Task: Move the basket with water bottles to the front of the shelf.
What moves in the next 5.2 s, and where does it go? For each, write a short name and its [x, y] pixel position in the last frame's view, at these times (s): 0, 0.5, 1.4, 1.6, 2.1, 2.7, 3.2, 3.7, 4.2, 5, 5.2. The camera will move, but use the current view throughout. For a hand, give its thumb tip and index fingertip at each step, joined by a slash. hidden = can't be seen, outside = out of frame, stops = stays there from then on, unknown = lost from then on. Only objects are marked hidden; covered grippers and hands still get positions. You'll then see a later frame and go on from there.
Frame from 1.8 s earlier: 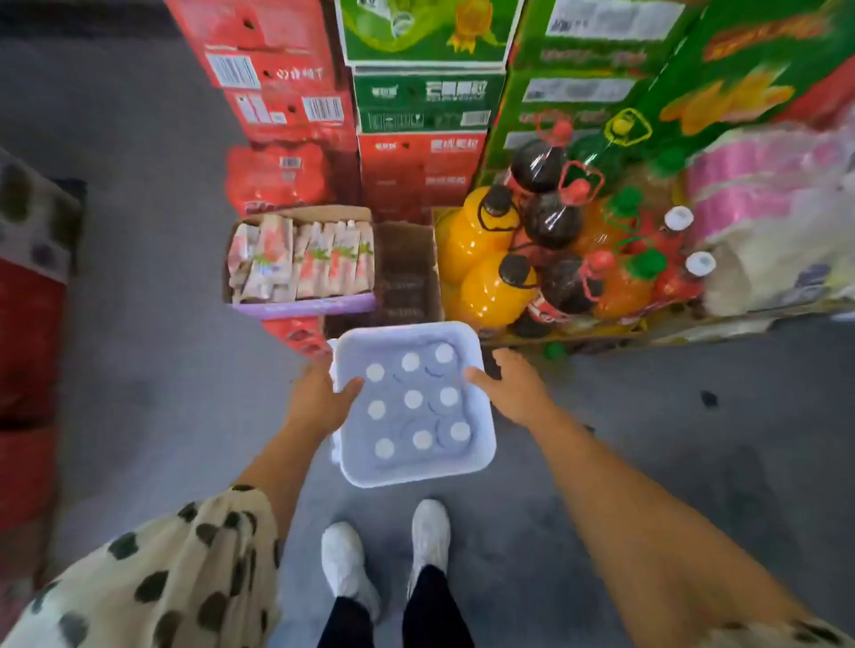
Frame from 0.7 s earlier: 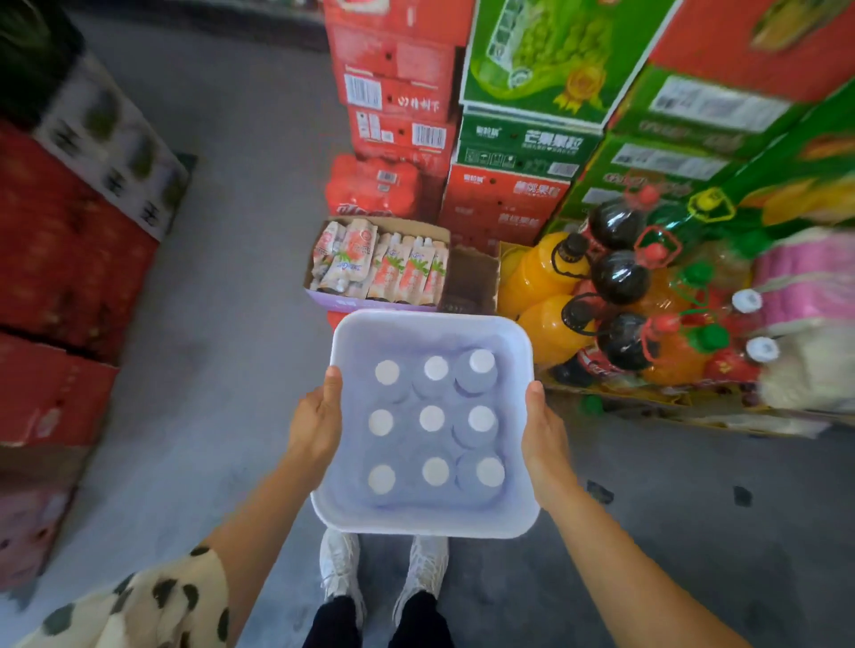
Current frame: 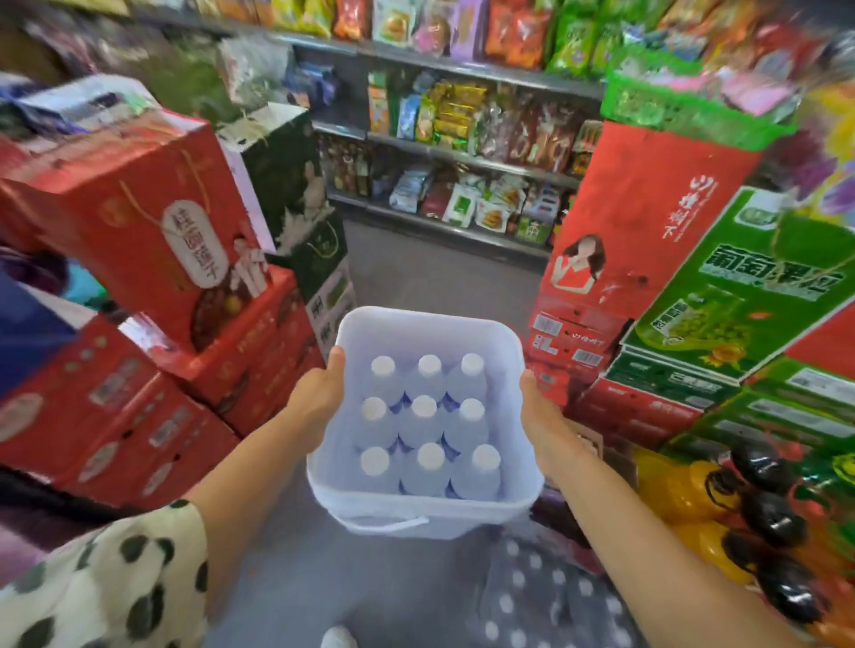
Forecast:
white plastic basket: [426, 421] [395, 242] [365, 71] [339, 62] [248, 51] [132, 33] [69, 24] [60, 43] [59, 41] [56, 76] [66, 88]
blue-label water bottle: [468, 378] [427, 215] [377, 53] [345, 42] [247, 29] [130, 11] [71, 7] [67, 32] [71, 33] [72, 71] [81, 83]
blue-label water bottle: [468, 422] [428, 250] [384, 75] [355, 62] [261, 50] [147, 31] [86, 27] [79, 49] [78, 50] [70, 88] [80, 99]
blue-label water bottle: [478, 472] [435, 273] [392, 82] [366, 68] [276, 56] [163, 39] [98, 34] [86, 53] [79, 54] [62, 93] [72, 105]
blue-label water bottle: [427, 470] [398, 268] [372, 84] [349, 75] [264, 65] [151, 47] [84, 38] [69, 54] [60, 51] [48, 86] [58, 98]
left hand: [333, 342]/[336, 370] [328, 182]/[328, 216] [317, 42]/[321, 72] [292, 39]/[297, 68] [202, 32]/[216, 59] [83, 12]/[91, 37] [21, 6]/[37, 21] [16, 25]/[34, 45] [25, 25]/[34, 43] [39, 59]/[43, 72] [50, 71]/[54, 85]
right hand: [527, 371]/[522, 395] [470, 204]/[477, 233] [397, 43]/[404, 65] [359, 30]/[368, 52] [260, 21]/[262, 35] [140, 1]/[150, 24] [90, 7]/[102, 23] [85, 30]/[98, 45] [84, 29]/[98, 46] [79, 70]/[83, 83] [87, 83]/[91, 94]

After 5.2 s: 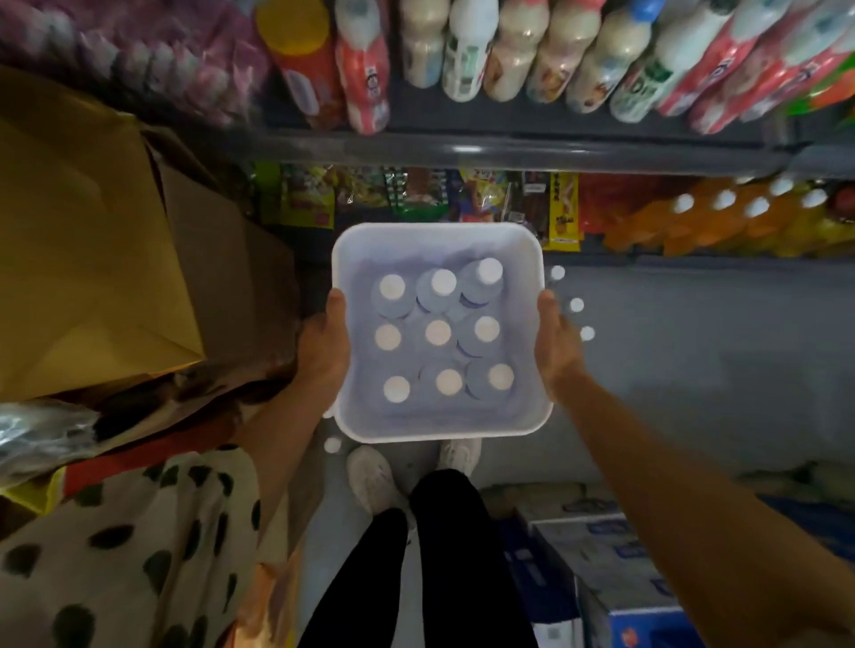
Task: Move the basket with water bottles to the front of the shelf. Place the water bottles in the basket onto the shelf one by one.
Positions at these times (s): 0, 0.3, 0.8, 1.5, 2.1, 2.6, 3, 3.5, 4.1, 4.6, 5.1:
white plastic basket: [440, 333] [434, 315] stops
blue-label water bottle: [482, 281] [472, 268] [465, 269] [464, 272] [464, 270] [462, 269] [461, 273] [502, 191] hidden hidden hidden
blue-label water bottle: [480, 334] [472, 318] [465, 317] stops
blue-label water bottle: [492, 379] [483, 359] [477, 355] stops
blue-label water bottle: [444, 383] [439, 362] stops
left hand: [335, 289]/[345, 315] [338, 280]/[350, 313] [339, 289]/[353, 296] [344, 286]/[351, 308] [357, 274]/[334, 268] [372, 303]/[374, 277] [388, 283]/[387, 262] [424, 275]/[413, 213] unknown
right hand: [547, 291]/[526, 304] [534, 278]/[519, 293] [521, 279]/[516, 291] [519, 279]/[513, 296] [507, 266]/[511, 274] [494, 270]/[487, 251] [471, 262]/[465, 239] [525, 165]/[537, 131] unknown

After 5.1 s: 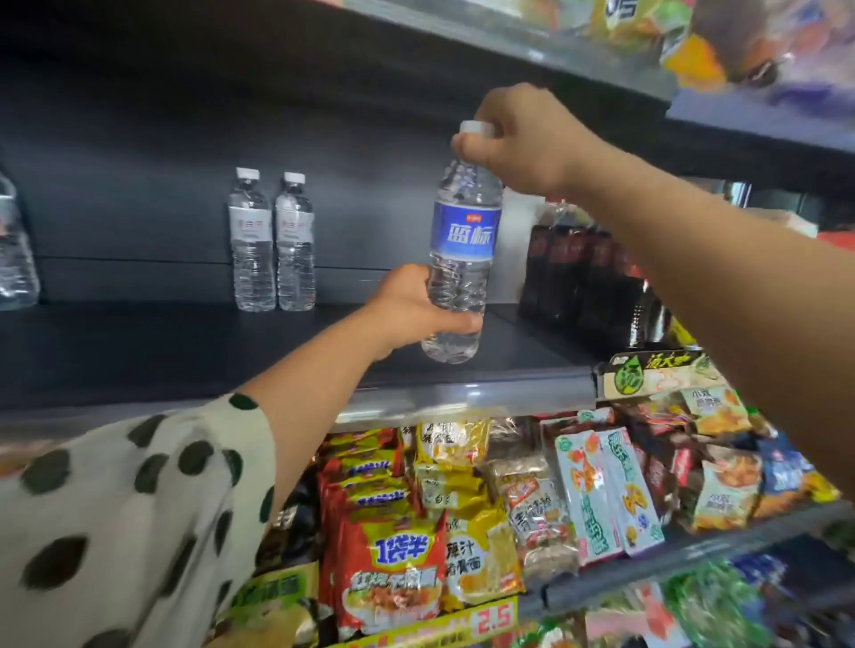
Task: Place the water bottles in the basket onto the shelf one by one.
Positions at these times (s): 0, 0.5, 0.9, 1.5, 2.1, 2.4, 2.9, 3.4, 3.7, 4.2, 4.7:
blue-label water bottle: [462, 247] [461, 266] [463, 264] [452, 255] [444, 251] [444, 251] [442, 258] stops
left hand: [480, 331]/[468, 301] [478, 319]/[469, 303] [465, 330]/[463, 309] [457, 308]/[446, 295] [450, 300]/[436, 287] [452, 290]/[437, 279] [428, 275]/[422, 260] outside outside outside outside
right hand: [457, 137]/[486, 149] [458, 195]/[472, 201] [462, 219]/[477, 225] [453, 220]/[465, 220] [442, 213]/[461, 214] [451, 220]/[470, 219] [467, 275]/[466, 263] outside/[332, 611] outside outside outside

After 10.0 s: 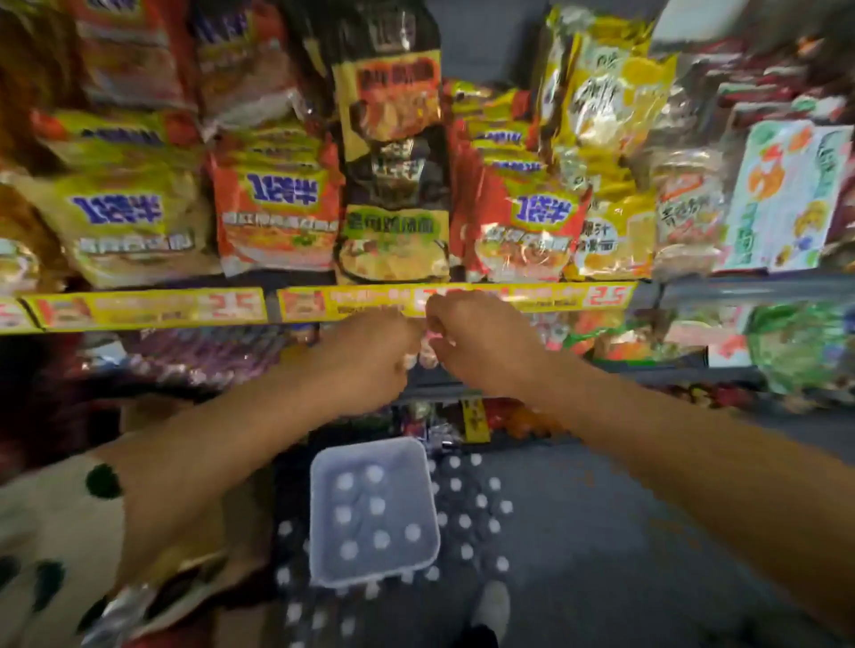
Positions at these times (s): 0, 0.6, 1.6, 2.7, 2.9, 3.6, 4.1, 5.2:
blue-label water bottle: [410, 533] [412, 538] [479, 172] outside outside outside outside outside
left hand: [397, 361]/[406, 357] [369, 539]/[375, 523] [478, 343]/[478, 269] outside outside outside outside outside
right hand: [443, 337]/[437, 325] [410, 553]/[410, 552] [511, 73]/[520, 28] outside outside outside outside outside

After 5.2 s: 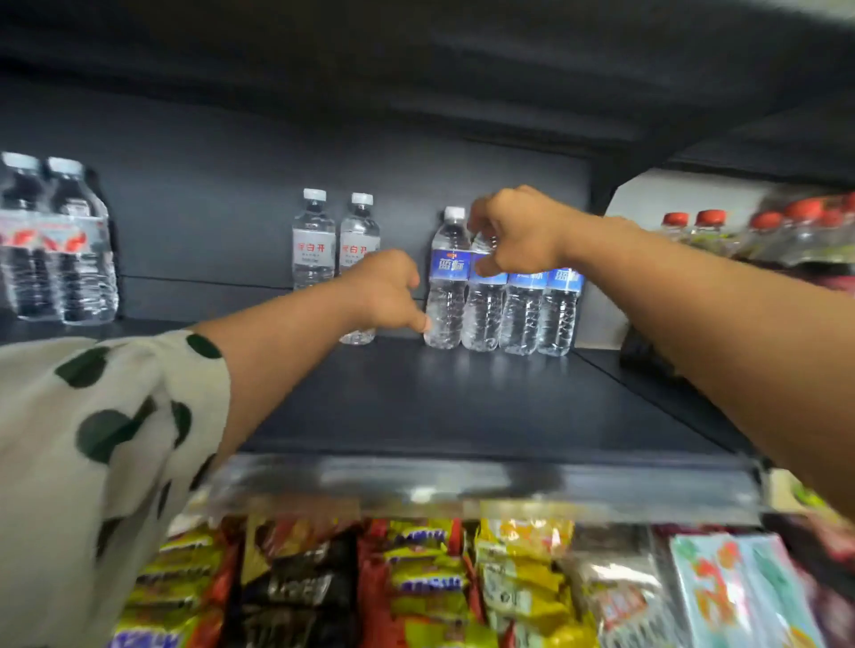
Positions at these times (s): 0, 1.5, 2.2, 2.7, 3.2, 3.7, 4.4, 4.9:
blue-label water bottle: hidden outside outside outside hidden [500, 250] [455, 287] [453, 285]
left hand: [432, 327]/[418, 294] outside outside unknown
right hand: [472, 271]/[475, 233] outside outside unknown

